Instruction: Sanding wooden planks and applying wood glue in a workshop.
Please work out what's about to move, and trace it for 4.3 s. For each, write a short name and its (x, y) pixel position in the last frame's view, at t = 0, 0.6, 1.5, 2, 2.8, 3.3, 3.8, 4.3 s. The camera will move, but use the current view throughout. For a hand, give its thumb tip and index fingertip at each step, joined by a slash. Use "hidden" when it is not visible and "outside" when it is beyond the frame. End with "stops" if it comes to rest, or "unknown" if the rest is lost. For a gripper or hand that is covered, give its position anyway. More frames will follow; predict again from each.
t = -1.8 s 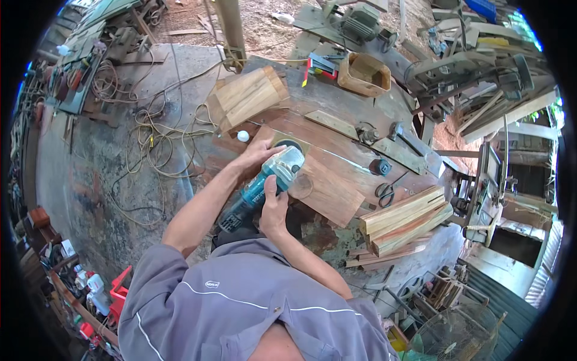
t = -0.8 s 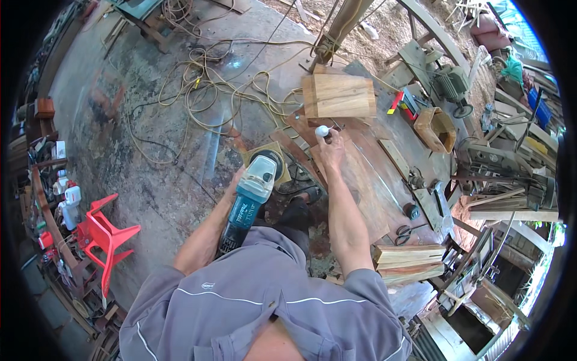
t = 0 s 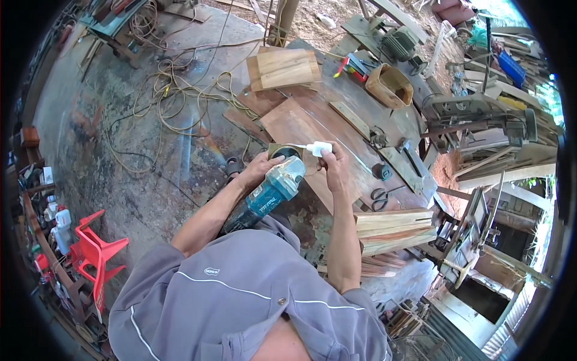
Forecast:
teal angle grinder: (267, 195) (268, 202) (267, 200) (265, 199) (260, 195) (246, 190) (251, 192) (259, 195)
sandpaper sheet: (283, 149) (282, 156) (281, 155) (280, 153) (281, 151) (276, 158) (280, 155) (283, 155)
small white glue bottle: (320, 149) (312, 153) (320, 152) (327, 156) (333, 173) (319, 185) (311, 168) (316, 149)
left hand: (283, 157)/(289, 158) (286, 163)/(293, 158) (282, 163)/(288, 163) (279, 158)/(286, 160) (274, 157)/(283, 159) (259, 170)/(262, 168) (258, 164)/(267, 166) (266, 155)/(280, 159)
right hand: (324, 150)/(319, 146) (313, 154)/(312, 152) (319, 155)/(321, 150) (324, 158)/(329, 155) (336, 175)/(330, 168) (321, 186)/(315, 180) (313, 174)/(310, 164) (320, 154)/(317, 147)

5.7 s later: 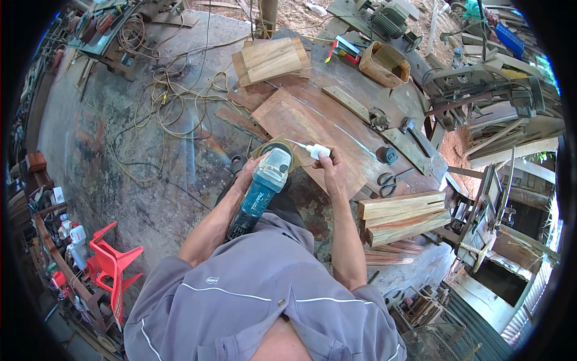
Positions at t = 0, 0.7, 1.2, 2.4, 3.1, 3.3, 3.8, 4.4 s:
teal angle grinder: (261, 193) (261, 194) (257, 190) (244, 183) (216, 212) (209, 210) (227, 193) (254, 186)
sandpaper sheet: (279, 147) (277, 146) (276, 144) (274, 144) (234, 175) (228, 169) (256, 153) (295, 150)
small white glue bottle: (318, 152) (315, 148) (318, 156) (335, 165) (363, 95) stops
large black-handled scissors: (391, 180) (391, 180) (391, 180) (391, 180) (391, 180) (391, 180) (387, 183) (335, 170)
left hand: (268, 153)/(279, 157) (269, 153)/(280, 156) (261, 152)/(274, 154) (272, 134)/(286, 141) (237, 196)/(247, 200) (235, 201)/(244, 207) (245, 168)/(253, 172) (262, 164)/(268, 168)
right hand: (320, 153)/(318, 148) (315, 151)/(319, 145) (315, 161)/(323, 150) (335, 171)/(333, 161) (356, 98)/(367, 97) (359, 107)/(370, 107) (381, 180)/(384, 182) (322, 175)/(320, 183)

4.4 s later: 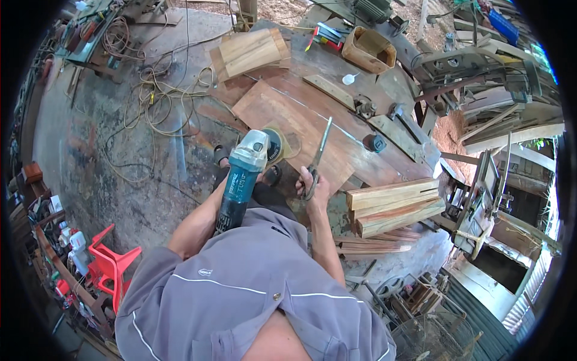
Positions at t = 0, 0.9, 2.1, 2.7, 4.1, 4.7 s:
teal angle grinder: (241, 182) (247, 189) (247, 193) (252, 190) stops
large black-handled scissors: (316, 162) (312, 163) (292, 181) (297, 177) stops
left hand: (247, 160)/(254, 163) (258, 157)/(268, 159) (257, 158)/(267, 155) (265, 151)/(274, 151) (264, 148)/(275, 155) (264, 153)/(272, 158)
right hand: (304, 169)/(303, 177) (299, 172)/(295, 172) (286, 198)/(289, 193) (290, 194)/(295, 190) stops

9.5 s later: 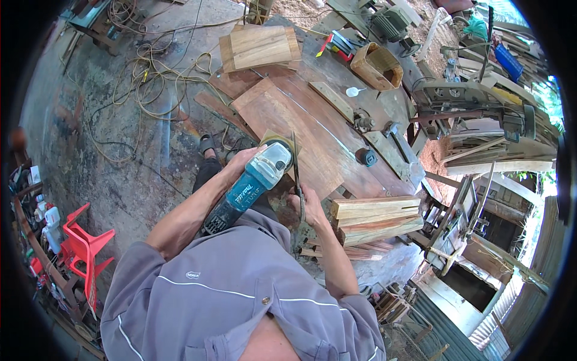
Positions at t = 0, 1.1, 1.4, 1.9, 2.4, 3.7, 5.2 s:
teal angle grinder: (247, 190) (247, 190) (246, 190) (247, 190) (248, 191) (248, 191) (219, 180)
sandpaper sheet: (281, 141) (284, 140) (283, 140) (282, 141) (283, 142) (283, 144) (258, 143)
large black-handled scissors: (298, 180) (298, 178) (297, 178) (298, 177) (298, 177) (299, 179) (349, 183)
left hand: (264, 146)/(273, 154) (263, 148)/(273, 154) (263, 147)/(273, 154) (263, 147)/(273, 152) (265, 148)/(275, 150) (266, 148)/(275, 154) (236, 155)/(240, 150)
right hand: (289, 197)/(293, 193) (289, 197)/(291, 193) (291, 197)/(292, 191) (291, 196)/(292, 190) (293, 195)/(293, 191) (293, 197)/(295, 191) (344, 175)/(339, 186)

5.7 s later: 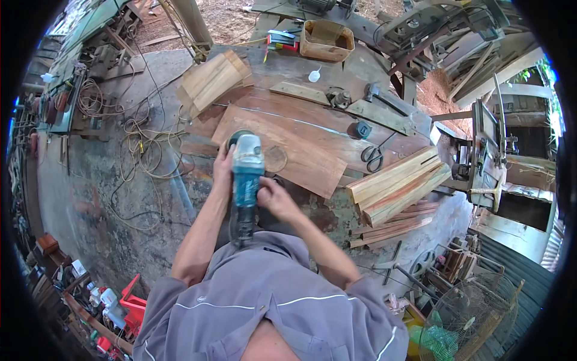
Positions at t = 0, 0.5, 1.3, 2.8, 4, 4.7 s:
teal angle grinder: (246, 185) (312, 206) (241, 175) (282, 179) (244, 151) (281, 155)
sandpaper sheet: (239, 134) (319, 165) hidden hidden hidden hidden
wide reddish-brown wooden plank: (279, 149) (275, 146) (266, 147) (274, 149) (276, 151) (272, 148)
left hand: (235, 147)/(234, 138) (272, 172)/(286, 160) (222, 224)/(230, 212) (213, 136)/(208, 133) (207, 152)/(209, 151) (208, 152)/(209, 153)
right hand: (265, 184)/(263, 179) (305, 205)/(310, 196) (233, 171)/(240, 169) (281, 168)/(280, 174) (237, 142)/(246, 151) (280, 145)/(278, 158)

